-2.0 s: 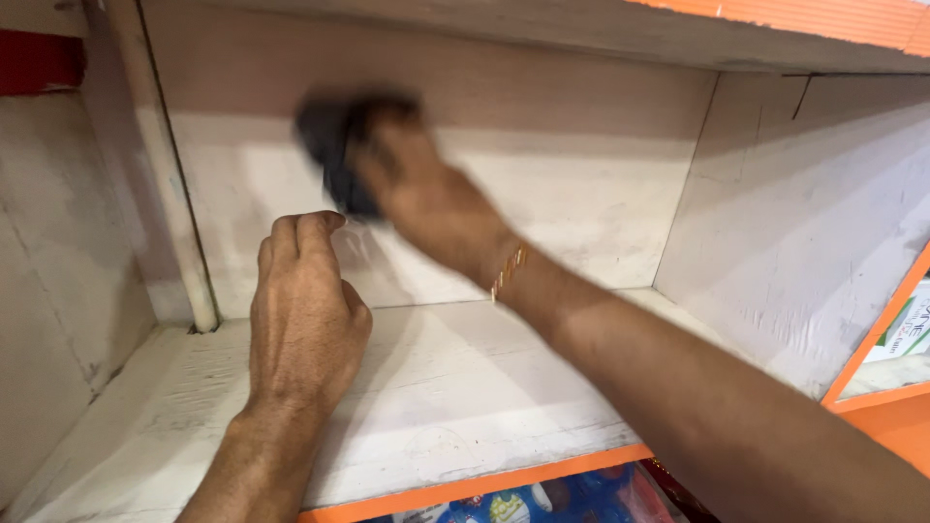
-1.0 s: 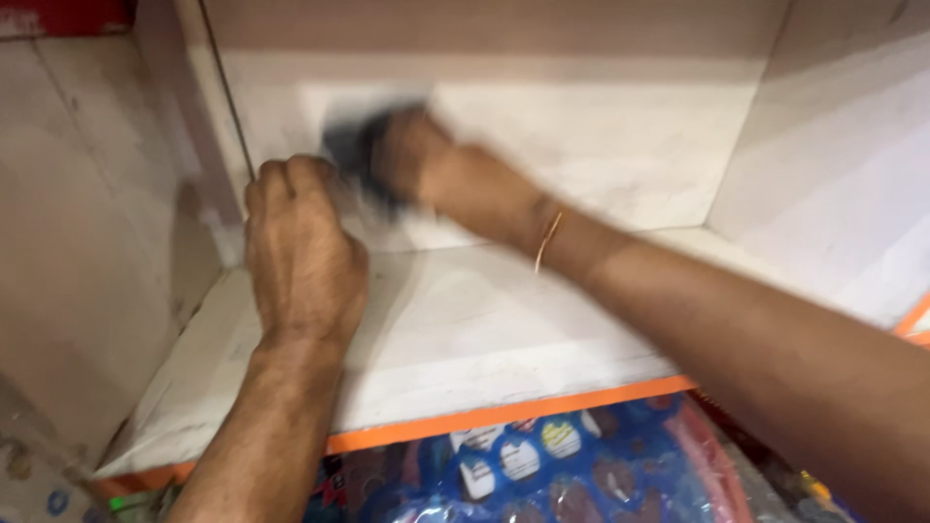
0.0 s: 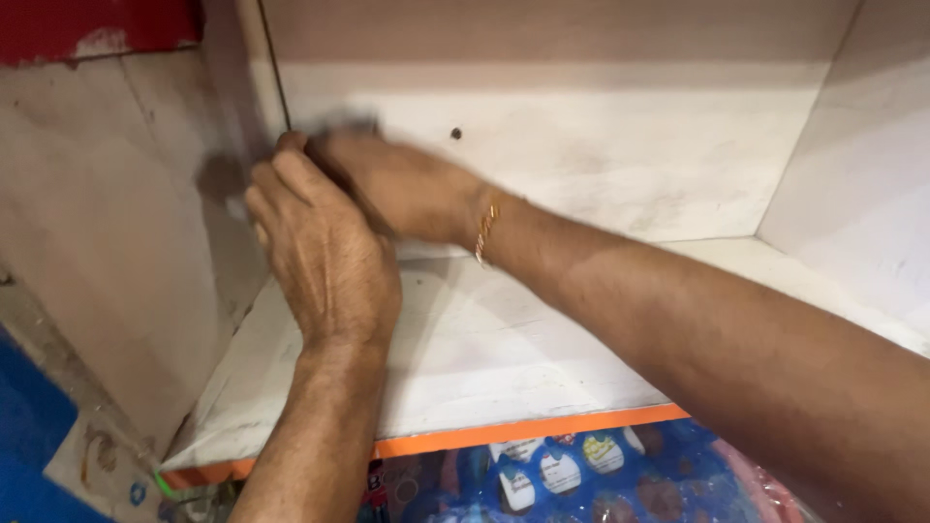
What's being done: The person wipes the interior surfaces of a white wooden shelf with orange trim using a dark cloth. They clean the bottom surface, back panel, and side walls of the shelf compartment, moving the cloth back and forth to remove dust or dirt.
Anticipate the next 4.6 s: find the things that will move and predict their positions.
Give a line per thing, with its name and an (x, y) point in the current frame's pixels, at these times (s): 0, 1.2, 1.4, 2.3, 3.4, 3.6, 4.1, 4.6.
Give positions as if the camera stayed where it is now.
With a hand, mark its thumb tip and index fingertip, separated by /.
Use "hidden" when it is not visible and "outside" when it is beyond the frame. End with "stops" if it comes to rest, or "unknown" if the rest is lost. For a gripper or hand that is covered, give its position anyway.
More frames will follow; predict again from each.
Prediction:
dark gray cloth: (331, 147) (551, 143) (572, 64) (646, 88) (708, 98) (602, 222) (613, 221) (639, 141)
left hand: (337, 220)/(299, 140) (476, 220)/(494, 183) (480, 229)/(501, 195) (482, 235)/(506, 203) (557, 247)/(590, 226) (555, 248)/(588, 225) (563, 250)/(595, 218) (572, 254)/(598, 219)
right hand: (325, 187)/(320, 173) (584, 158)/(553, 141) (609, 101)/(578, 70) (671, 87)/(658, 41) (736, 115)/(729, 66) (623, 213)/(592, 203) (646, 216)/(622, 201) (675, 184)/(646, 140)

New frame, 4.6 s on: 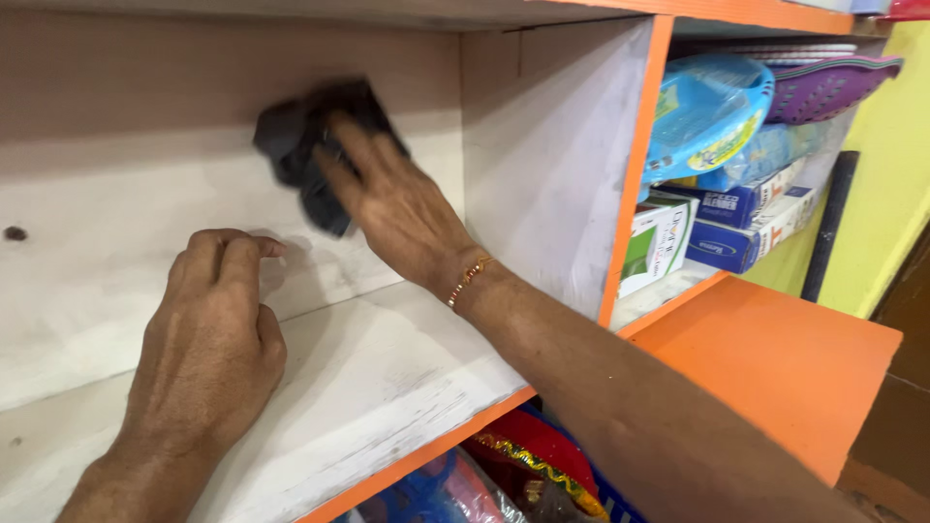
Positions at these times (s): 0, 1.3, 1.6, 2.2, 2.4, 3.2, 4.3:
dark gray cloth: (323, 148) (380, 84) (426, 126) (403, 237) (379, 254) (401, 254) (425, 228)
left hand: (243, 306)/(274, 252) (259, 312)/(291, 277) (277, 304)/(308, 273) (283, 319)/(309, 293) (298, 312)/(318, 290) (300, 318)/(324, 292) (420, 262)/(437, 245)
right hand: (383, 190)/(329, 146) (370, 163)/(364, 159) (405, 176)/(447, 117) (411, 251)/(431, 230) (402, 257)/(402, 203) (431, 264)/(438, 209) (415, 240)/(416, 205)

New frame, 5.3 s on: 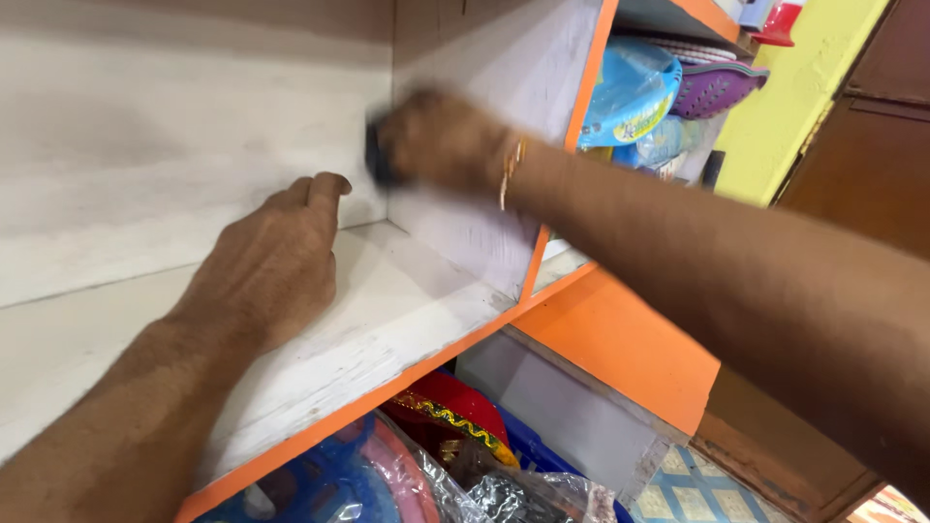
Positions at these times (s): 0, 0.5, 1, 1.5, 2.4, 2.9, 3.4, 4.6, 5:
dark gray cloth: (384, 148) (432, 30) hidden hidden (418, 19) (392, 87) (389, 100) outside outside
left hand: (294, 246)/(334, 189) (337, 246)/(364, 194) (362, 267)/(371, 249) (349, 269)/(351, 259) (313, 254)/(324, 242) (308, 251)/(323, 244) (302, 249)/(317, 246) outside outside
right hand: (420, 167)/(418, 163) (467, 113)/(465, 86) (503, 159)/(496, 142) (490, 167)/(482, 130) (433, 81)/(427, 51) (398, 127)/(396, 80) (406, 150)/(399, 113) outside outside

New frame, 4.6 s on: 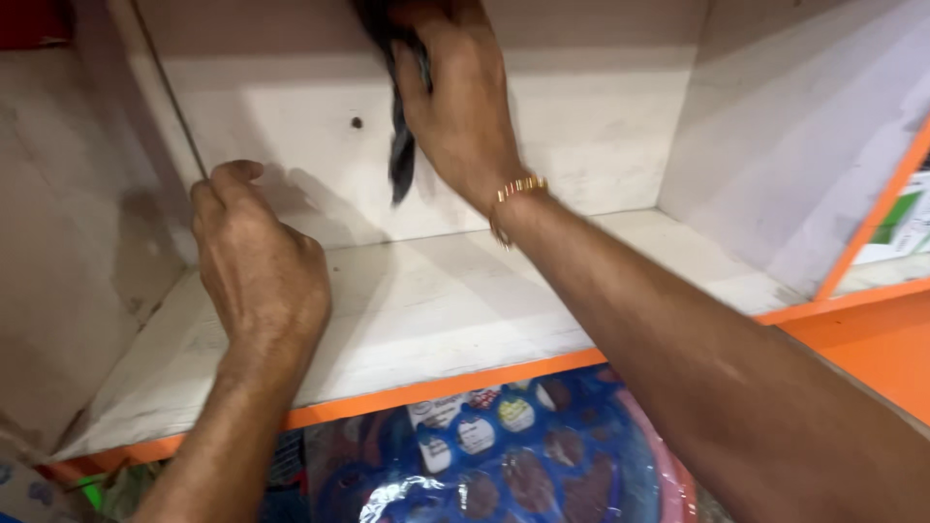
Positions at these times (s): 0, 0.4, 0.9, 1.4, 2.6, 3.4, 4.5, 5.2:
dark gray cloth: (403, 73) (222, 44) outside (226, 29) (13, 214) (55, 229) (59, 296) (174, 268)
left hand: (271, 245)/(252, 179) (227, 240)/(172, 167) (224, 245)/(151, 172) (233, 242)/(149, 168) (90, 294)/(95, 223) outside/(78, 249) (99, 372)/(113, 354) (293, 286)/(275, 268)
right hand: (404, 61)/(393, 34) (288, 90)/(220, 51) (217, 53)/(187, 21) (244, 133)/(215, 113) (129, 206)/outside (154, 186)/outside (146, 212)/outside (199, 194)/(138, 178)

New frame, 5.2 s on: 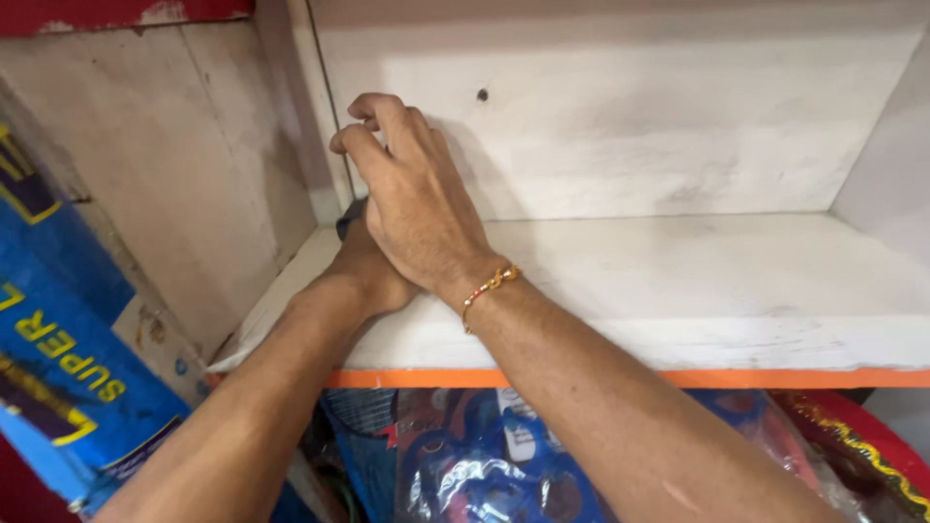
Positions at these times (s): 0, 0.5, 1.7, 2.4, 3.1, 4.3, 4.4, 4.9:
dark gray cloth: (350, 219) (315, 221) (461, 257) (531, 265) (427, 281) (526, 234) (659, 217) (470, 262)
left hand: (441, 247)/(424, 228) (348, 275)/(341, 264) (362, 277)/(348, 208) (361, 269)/(368, 209) (388, 270)/(371, 221) (425, 284)/(444, 214) (424, 277)/(453, 220) (451, 278)/(454, 229)
right hand: (386, 159)/(344, 143) (377, 175)/(341, 170) (462, 276)/(467, 268) (508, 289)/(489, 256) (472, 285)/(427, 257) (552, 269)/(532, 236) (674, 247)/(663, 229) (475, 292)/(481, 291)

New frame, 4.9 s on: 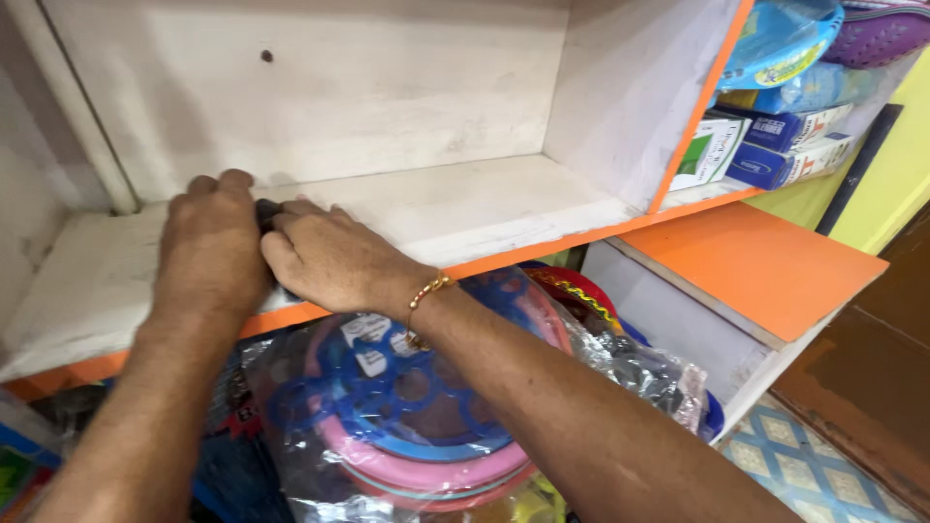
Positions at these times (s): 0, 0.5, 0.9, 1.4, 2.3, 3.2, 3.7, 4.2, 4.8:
dark gray cloth: (269, 215) (398, 203) (445, 216) (452, 222) (452, 191) (399, 224) (394, 232) (396, 211) (454, 185)
left hand: (251, 234)/(244, 185) (251, 237)/(276, 180) (258, 234)/(273, 187) (283, 219)/(306, 192) (307, 213)/(331, 198) (335, 214)/(343, 212) (339, 218)/(344, 218) (330, 216)/(339, 221) (328, 218)/(336, 221)
right hand: (281, 241)/(286, 246) (397, 235)/(404, 236) (441, 255)/(438, 211) (472, 246)/(433, 218) (457, 200)/(440, 192) (428, 240)/(396, 213) (436, 243)/(389, 221) (435, 223)/(400, 206) (448, 193)/(434, 178)

